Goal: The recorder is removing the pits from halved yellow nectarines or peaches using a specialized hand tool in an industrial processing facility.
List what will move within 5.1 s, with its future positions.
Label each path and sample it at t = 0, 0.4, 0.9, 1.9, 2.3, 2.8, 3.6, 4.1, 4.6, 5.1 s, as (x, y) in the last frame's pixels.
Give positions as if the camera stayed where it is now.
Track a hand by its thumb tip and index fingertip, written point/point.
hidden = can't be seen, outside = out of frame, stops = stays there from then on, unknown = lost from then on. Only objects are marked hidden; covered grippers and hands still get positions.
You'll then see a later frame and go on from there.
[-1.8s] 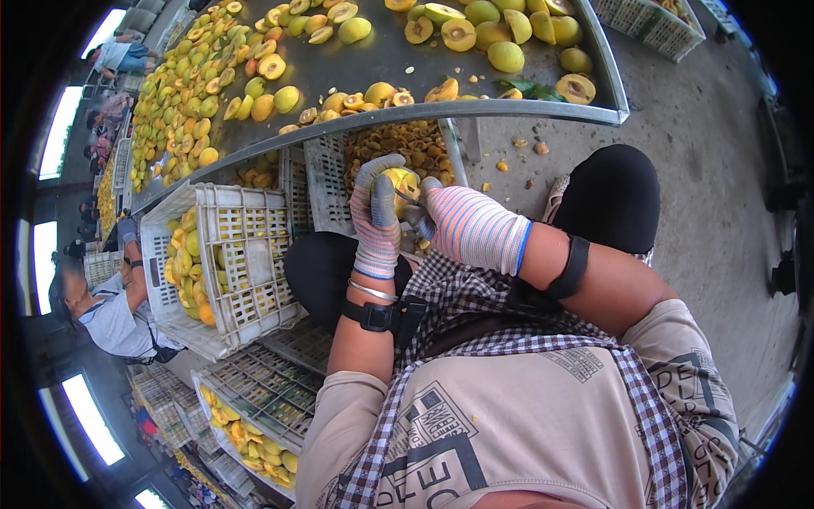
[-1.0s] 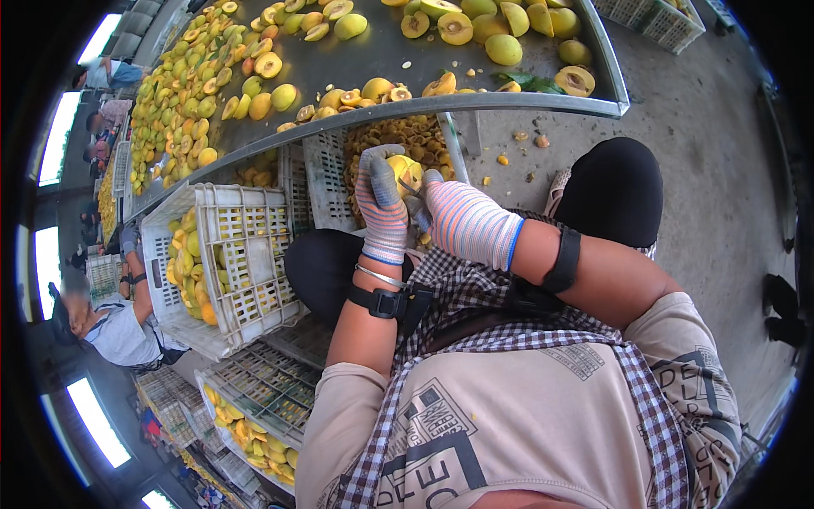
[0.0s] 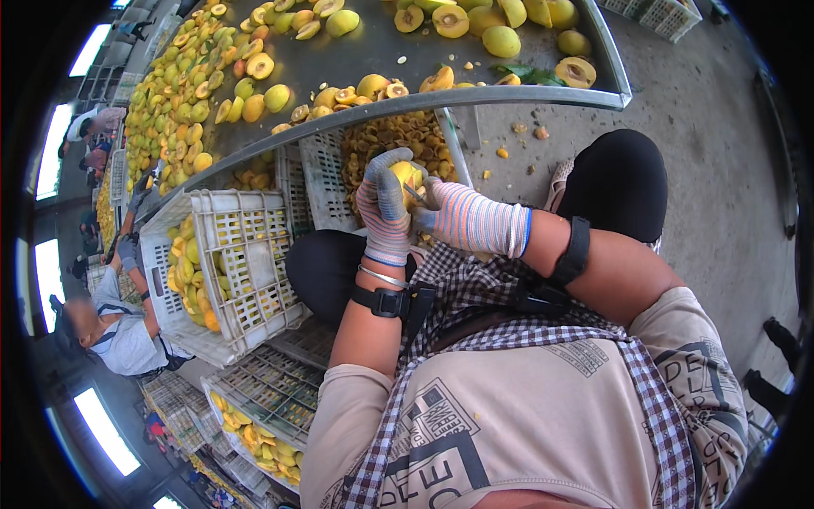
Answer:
metal pitting tool with wooden handle: (418, 197) (418, 196) (419, 197) (420, 199) (420, 197) (418, 199) (415, 182) (413, 171) (428, 152) (438, 147)
yellow peach half: (404, 179) (402, 175) (410, 177) (409, 176) (407, 178) (403, 178) (410, 182) (397, 203) (142, 246) hidden
left hand: (379, 168)/(403, 155) (398, 174)/(402, 154) (399, 161)/(410, 158) (402, 166)/(414, 157) (405, 164)/(412, 155) (402, 165)/(410, 158) (399, 168)/(412, 169) (376, 173)/(397, 180) (139, 256)/(149, 228) (416, 162)/(411, 149)
right hand: (408, 217)/(415, 205) (420, 219)/(426, 197) (426, 213)/(432, 201) (419, 219)/(426, 213) (429, 221)/(430, 203) (426, 215)/(433, 192) (436, 220)/(432, 203) (445, 176)/(439, 160) (435, 172)/(440, 149) (450, 178)/(440, 155)

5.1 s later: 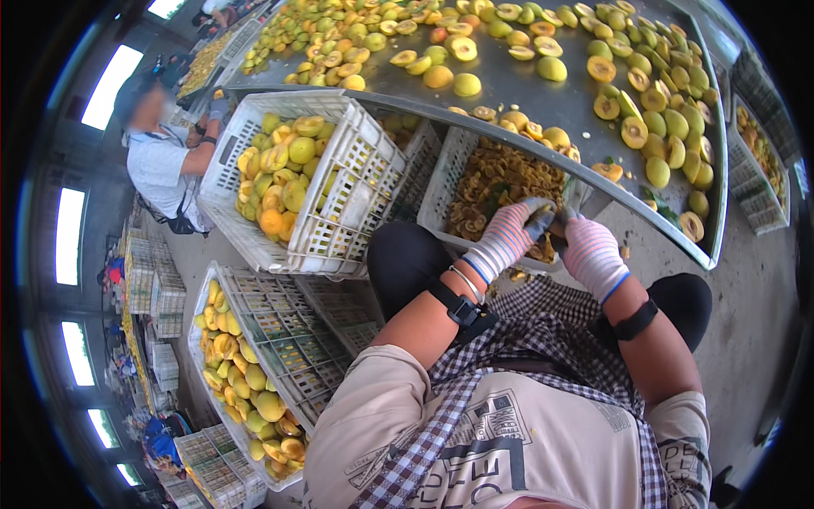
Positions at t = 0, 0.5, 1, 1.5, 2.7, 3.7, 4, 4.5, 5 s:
metal pitting tool with wooden handle: (567, 216) (551, 214) (569, 223) (626, 197) (650, 216) (609, 214) (533, 220) (554, 249) (546, 249)
pale yellow peach half: hidden hidden hidden hidden hidden (525, 159) (449, 206) (486, 183) (486, 188)
left hand: (545, 217)/(545, 204) (527, 215)/(534, 201) (498, 179)/(490, 162) (654, 144)/(651, 112) (683, 124)/(683, 102) (494, 118)/(547, 144) (415, 180)/(467, 179) (489, 174)/(479, 157) (502, 191)/(489, 165)
right hand: (563, 246)/(564, 223) (541, 233)/(556, 234) (561, 239)/(571, 231) (618, 206)/(619, 193) (649, 219)/(641, 209) (605, 217)/(598, 215) (520, 240)/(527, 222) (546, 228)/(544, 231) (534, 228)/(536, 234)

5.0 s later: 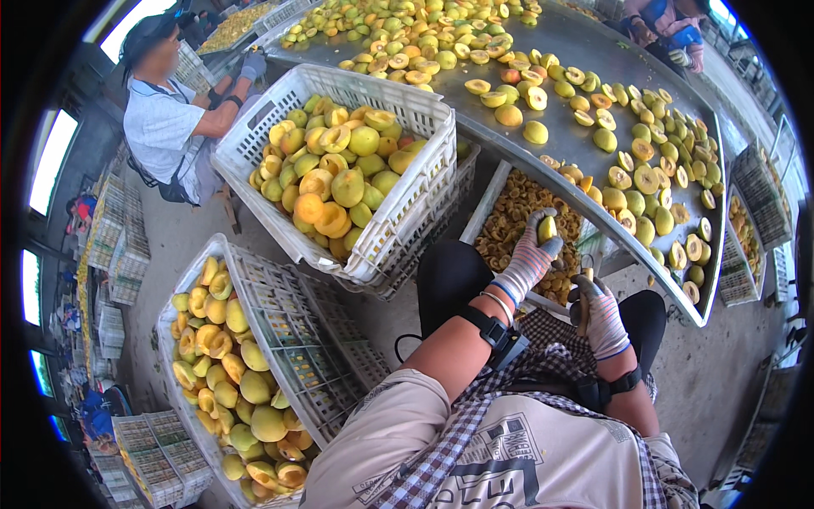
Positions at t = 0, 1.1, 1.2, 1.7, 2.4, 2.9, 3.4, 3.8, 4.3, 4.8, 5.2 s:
metal pitting tool with wooden handle: (586, 295) (586, 309) (586, 310) (586, 280) (563, 288) (574, 274) (568, 260) (565, 262) (564, 266) (567, 256) (560, 254)
pale yellow peach half: (547, 230) (554, 244) (554, 245) (556, 238) (538, 241) (562, 246) (563, 250) (564, 253) (564, 257) (568, 249) (560, 247)
left hand: (563, 237)/(553, 211) (542, 222)/(561, 233) (540, 221)/(563, 235) (535, 220)/(565, 233) (541, 230)/(541, 227) (552, 226)/(562, 222) (553, 230)/(567, 227) (561, 241)/(566, 231) (556, 236)/(570, 239) (566, 238)/(574, 229) (553, 231)/(564, 229)
right hand: (583, 276)/(579, 281) (584, 292)/(578, 291) (583, 292)/(578, 290) (579, 286)/(584, 276) (554, 288)/(561, 281) (572, 277)/(579, 274) (567, 271)/(575, 267) (566, 272)/(573, 268) (553, 269)/(562, 273) (564, 263)/(575, 260) (555, 267)/(563, 262)

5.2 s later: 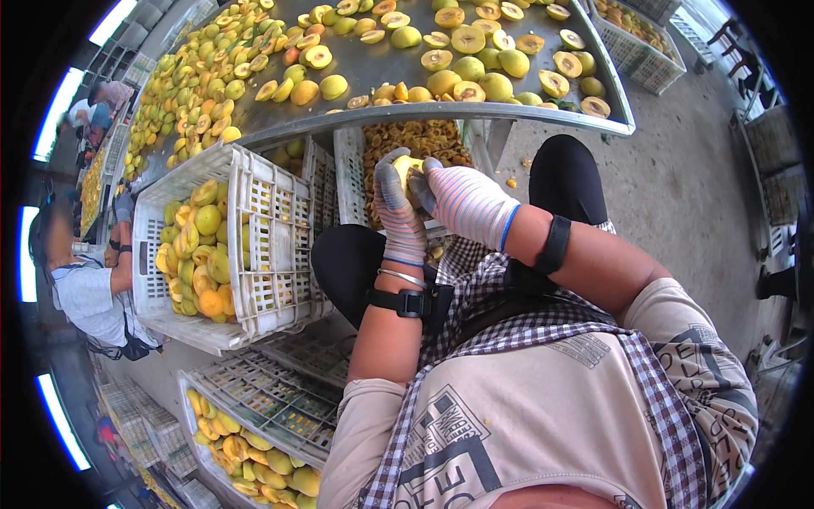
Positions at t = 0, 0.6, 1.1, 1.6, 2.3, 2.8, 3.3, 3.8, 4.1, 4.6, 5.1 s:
metal pitting tool with wooden handle: (421, 176) (420, 180) (418, 180) (418, 181) (424, 186) (428, 191) (424, 190) (432, 192) stops
pale yellow peach half: (407, 173) (409, 174) (404, 172) (402, 174) (413, 176) (421, 183) (415, 181) (418, 177) (427, 175) (428, 172) (429, 168)
left hand: (382, 168)/(404, 152) (385, 165)/(410, 153) (387, 170)/(398, 154) (390, 178)/(402, 156) (392, 167)/(413, 153) (397, 166)/(418, 160) (390, 167)/(413, 159) (415, 165)/(425, 154) (418, 164)/(432, 158) (411, 160)/(427, 156) (431, 170)/(425, 158)
right hand: (423, 192)/(431, 180) (431, 197)/(436, 181) (437, 200)/(435, 174) (438, 212)/(439, 183) (437, 206)/(439, 184) (437, 213)/(444, 189) (444, 215)/(443, 197) (441, 218)/(445, 200) (448, 217)/(451, 214) (447, 217)/(450, 205) (464, 210)/(460, 201)

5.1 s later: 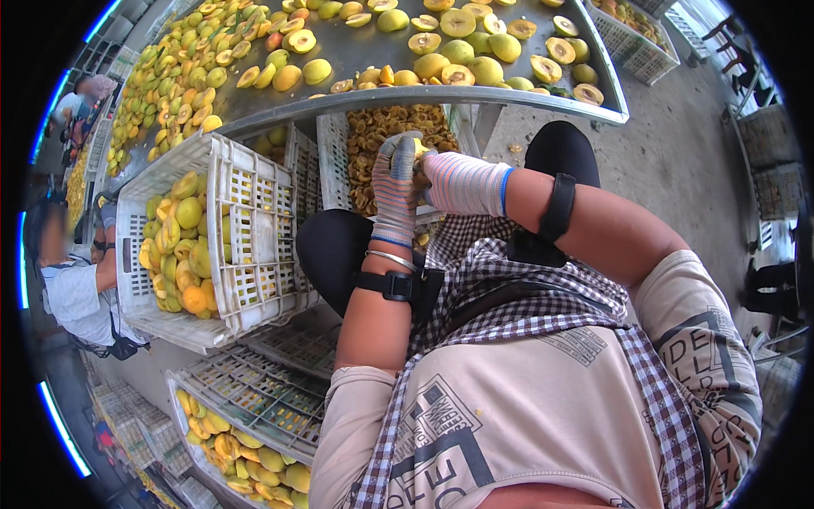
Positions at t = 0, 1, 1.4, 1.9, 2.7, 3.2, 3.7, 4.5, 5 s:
metal pitting tool with wooden handle: (421, 173) (476, 196) (426, 177) (479, 199) (473, 212) (432, 182) (429, 174) (463, 158) (475, 182)
pale yellow peach half: (417, 153) (426, 156) (422, 164) (417, 153) (416, 158) (428, 169) (424, 165) (325, 160) hidden
left hand: (419, 155)/(413, 143) (417, 146)/(427, 139) (411, 156)/(420, 146) (417, 145)/(423, 130) (404, 155)/(417, 132) (407, 151)/(427, 143) (407, 148)/(425, 142) (343, 152)/(303, 147) (199, 233)/(187, 227)
right hand: (453, 196)/(450, 187) (432, 200)/(439, 205) (468, 198)/(468, 194) (472, 193)/(462, 186) (450, 162)/(444, 149) (453, 215)/(452, 204) (457, 205)/(451, 190) (464, 175)/(472, 162) (481, 197)/(483, 187)

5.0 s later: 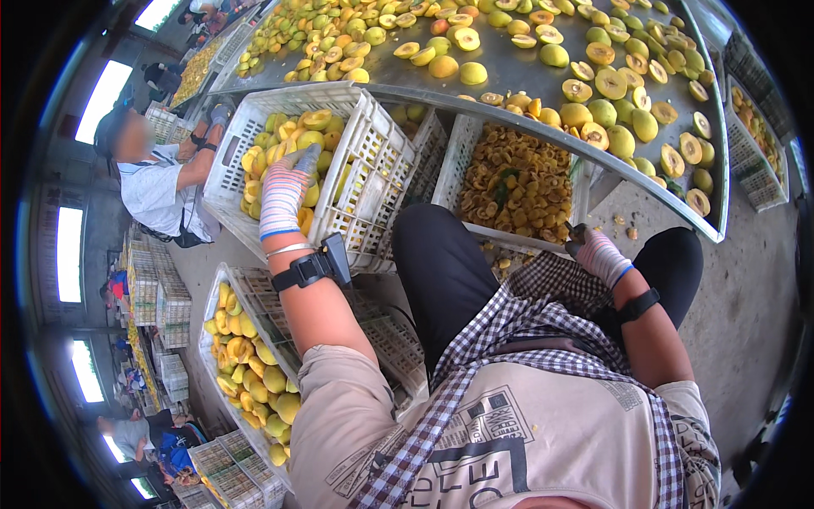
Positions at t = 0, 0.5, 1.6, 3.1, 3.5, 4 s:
yellow-green peach half: (619, 141) (619, 141) (556, 195) (571, 216) (578, 210) (580, 207)
left hand: (313, 164)/(303, 153) (575, 129)/(568, 107) (536, 184)/(552, 174) (566, 210)/(565, 188) (568, 199)/(572, 191) (573, 204)/(570, 189)
right hand: (569, 248)/(575, 240) (566, 257)/(574, 252) (573, 226)/(580, 220) (573, 234)/(586, 240) (575, 242)/(588, 235) (579, 238)/(589, 233)

